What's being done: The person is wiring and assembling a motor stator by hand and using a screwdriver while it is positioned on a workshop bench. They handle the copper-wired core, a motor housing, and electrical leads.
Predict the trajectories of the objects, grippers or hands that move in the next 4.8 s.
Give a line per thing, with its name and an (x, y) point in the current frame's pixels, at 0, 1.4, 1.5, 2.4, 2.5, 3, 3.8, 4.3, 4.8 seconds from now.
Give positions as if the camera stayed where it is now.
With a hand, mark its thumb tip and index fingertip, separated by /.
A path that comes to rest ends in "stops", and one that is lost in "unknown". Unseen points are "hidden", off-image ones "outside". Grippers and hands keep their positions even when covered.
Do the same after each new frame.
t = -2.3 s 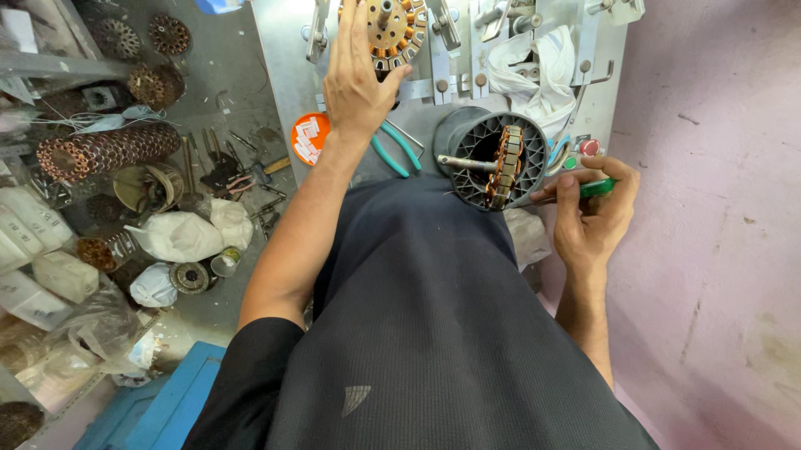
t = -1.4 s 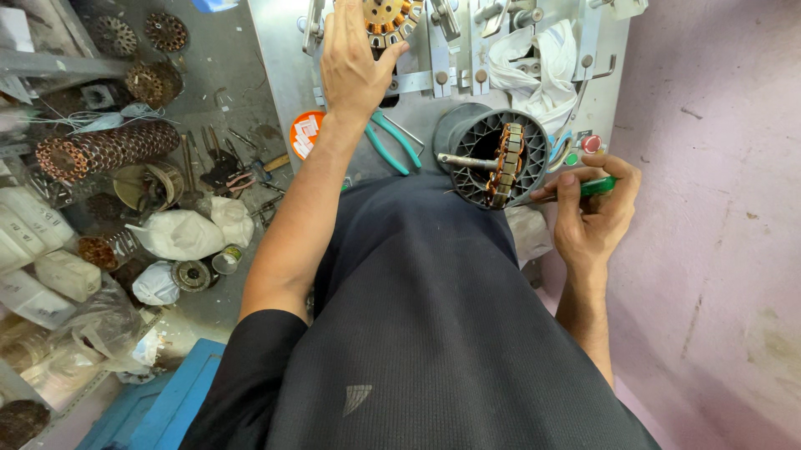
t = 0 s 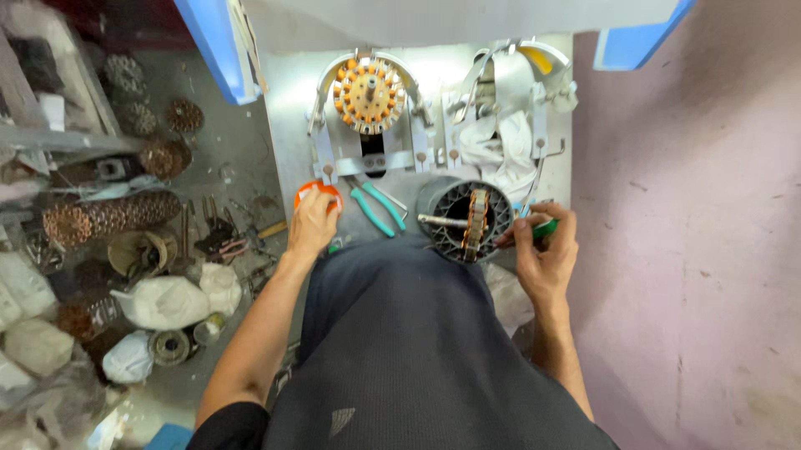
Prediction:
copper-wound stator with steel shaft: (476, 224) (476, 224) (476, 224) (476, 224) (476, 224) (476, 224) (485, 249) (489, 245) (492, 246)
green-handled screwdriver: (539, 231) hidden hidden hidden hidden (531, 288) (533, 276) (523, 267) (532, 244)
small white insulation strip: hidden (454, 237) (457, 240) (492, 260) (493, 262) (496, 267) (508, 246) (506, 238) (501, 246)
left hand: (336, 208)/(332, 202) (454, 249)/(449, 234) (452, 246)/(448, 239) (486, 259)/(494, 254) (487, 262)/(494, 259) (493, 270)/(494, 259) (490, 247)/(515, 226) (490, 240)/(509, 225) (489, 241)/(506, 222)
right hand: (521, 218)/(535, 207) (459, 242)/(461, 232) (463, 245)/(466, 229) (498, 262)/(505, 257) (499, 265)/(504, 259) (496, 273)/(503, 265) (510, 250)/(520, 247) (507, 244)/(512, 238) (503, 243)/(507, 236)

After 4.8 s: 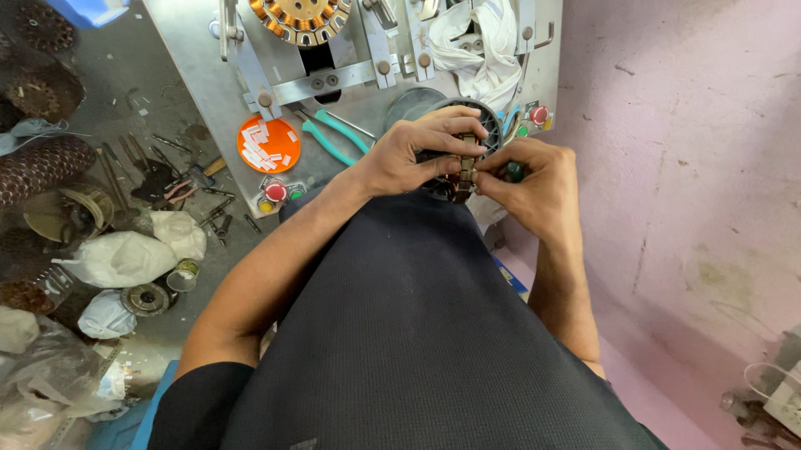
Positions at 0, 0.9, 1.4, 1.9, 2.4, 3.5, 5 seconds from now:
copper-wound stator with steel shaft: (466, 166) (462, 175) (470, 168) (478, 171) (483, 182) (484, 167) (483, 153)
green-handled screwdriver: (513, 171) (522, 154) (555, 172) (550, 207) (521, 225) (556, 163) hidden
left hand: (461, 172)/(480, 148) (455, 190)/(480, 150) (469, 217)/(489, 108) (468, 184)/(499, 127) (474, 179)/(490, 157) (479, 167)/(496, 147) (296, 143)/(289, 133)
right hand: (477, 173)/(483, 164) (472, 172)/(485, 160) (564, 170)/(587, 148) (519, 193)/(608, 204) (503, 201)/(551, 234) (520, 157)/(599, 132) outside

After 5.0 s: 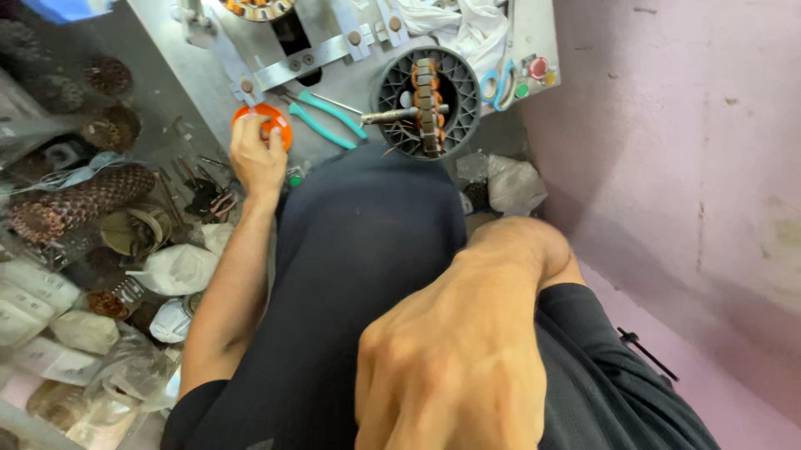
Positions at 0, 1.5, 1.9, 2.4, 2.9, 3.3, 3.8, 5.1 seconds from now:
copper-wound stator with steel shaft: (428, 108) (428, 108) (428, 108) (428, 120) (433, 131) stops
green-handled screwdriver: hidden hidden hidden (494, 151) (477, 153) (465, 144) (471, 117) (483, 113)
small white insulation strip: hidden (365, 160) (379, 166) (450, 132) (441, 124) (435, 116) (439, 120) (443, 131)
left hand: (274, 131)/(266, 121) (362, 168)/(355, 153) (372, 165)/(370, 160) (412, 148)/(407, 107) (422, 132)/(441, 104) (422, 129)/(442, 94) (426, 123)/(441, 96) (415, 145)/(432, 96)
right hand: outside/(453, 426) (378, 161)/(375, 155) (396, 161)/(391, 153) (455, 135)/(462, 127) (444, 129)/(452, 121) (439, 122)/(441, 113) (447, 124)/(446, 111) (447, 132)/(450, 122)

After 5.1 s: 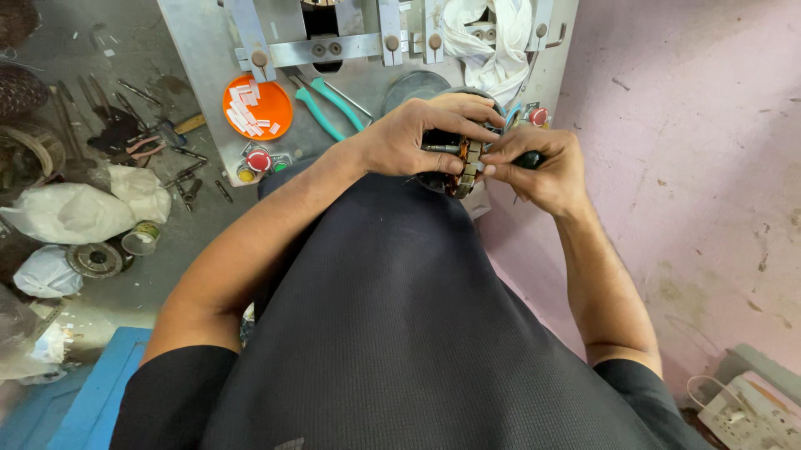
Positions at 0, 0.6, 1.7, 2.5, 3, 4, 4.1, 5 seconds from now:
green-handled screwdriver: (527, 161) (522, 175) (523, 169) (524, 163) (520, 170) (517, 161) (517, 159) (554, 191)
round stator with orange coils and brass face: outside outside outside outside outside (316, 1) stops
small white insulation strip: (482, 166) hidden (477, 168) (474, 170) (470, 176) (467, 170) (467, 171) (519, 168)
left hand: (461, 179)/(495, 138) (457, 187)/(491, 139) (456, 188)/(490, 140) (364, 20)/outside (368, 10)/outside (457, 211)/(483, 124) (457, 213)/(484, 126) (455, 206)/(481, 123)
right hand: (486, 169)/(492, 160) (479, 167)/(488, 160) (478, 174)/(491, 172) (479, 173)/(483, 159) (474, 180)/(478, 170) (471, 170)/(476, 162) (472, 169)/(477, 163) (517, 175)/(521, 158)

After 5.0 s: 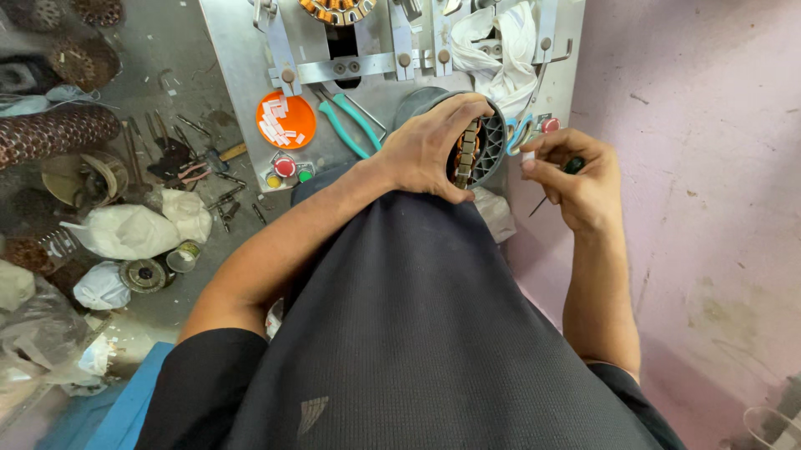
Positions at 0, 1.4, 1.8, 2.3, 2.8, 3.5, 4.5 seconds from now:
copper-wound stator with steel shaft: (466, 153) (501, 152) (497, 148) (489, 149) (486, 163) stops
green-handled screwdriver: (563, 176) (525, 207) (516, 204) (527, 186) (538, 169) (546, 158) (558, 173)
small white insulation strip: (528, 156) (503, 165) (501, 160) (497, 157) hidden hidden hidden
left hand: (468, 195)/(489, 113) (477, 165)/(513, 141) (482, 169)/(504, 144) (483, 160)/(499, 145) (482, 163)/(501, 146) (469, 185)/(503, 142) (471, 184)/(506, 144)
right hand: (527, 163)/(530, 146) (502, 172)/(515, 168) (497, 166)/(507, 162) (495, 166)/(502, 159) (494, 164)/(499, 157) (490, 167)/(500, 159) (573, 171)/(580, 165)

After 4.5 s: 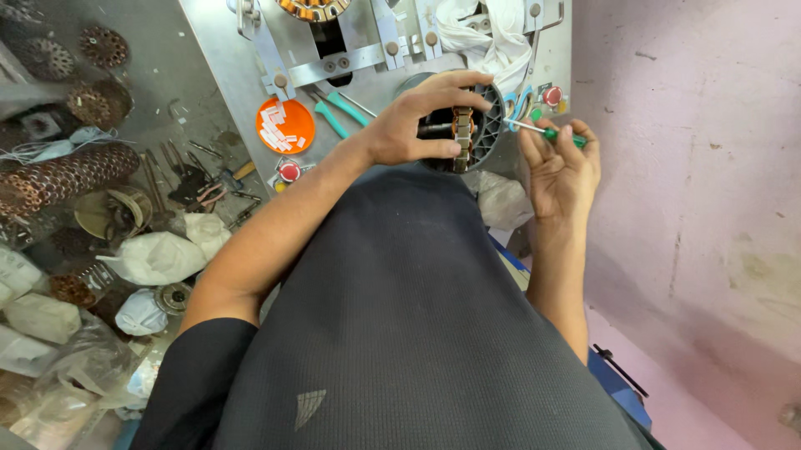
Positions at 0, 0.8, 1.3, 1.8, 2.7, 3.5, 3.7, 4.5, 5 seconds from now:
copper-wound stator with steel shaft: (462, 132) (472, 138) (492, 123) (495, 120) (498, 114) (458, 112) stops
green-handled screwdriver: (553, 134) (567, 153) (510, 176) (521, 176) (570, 106) (575, 129) (538, 144) (509, 148) (469, 157)
small white insulation strip: hidden hidden hidden hidden hidden hidden (286, 109) (278, 113) (330, 112)
left hand: (456, 153)/(485, 107) (466, 173)/(494, 78) (466, 137)/(492, 108) (474, 136)/(493, 111) (480, 126)/(498, 98) (307, 112)/(299, 104) (289, 117)/(281, 107) (280, 117)/(275, 104) (321, 113)/(327, 108)
right hand: (567, 129)/(575, 123) (540, 145)/(616, 143) (494, 162)/(533, 188) (505, 146)/(537, 186) (532, 109)/(590, 83) (563, 114)/(597, 96) (526, 132)/(541, 105) (502, 130)/(499, 115) (442, 147)/(430, 138)

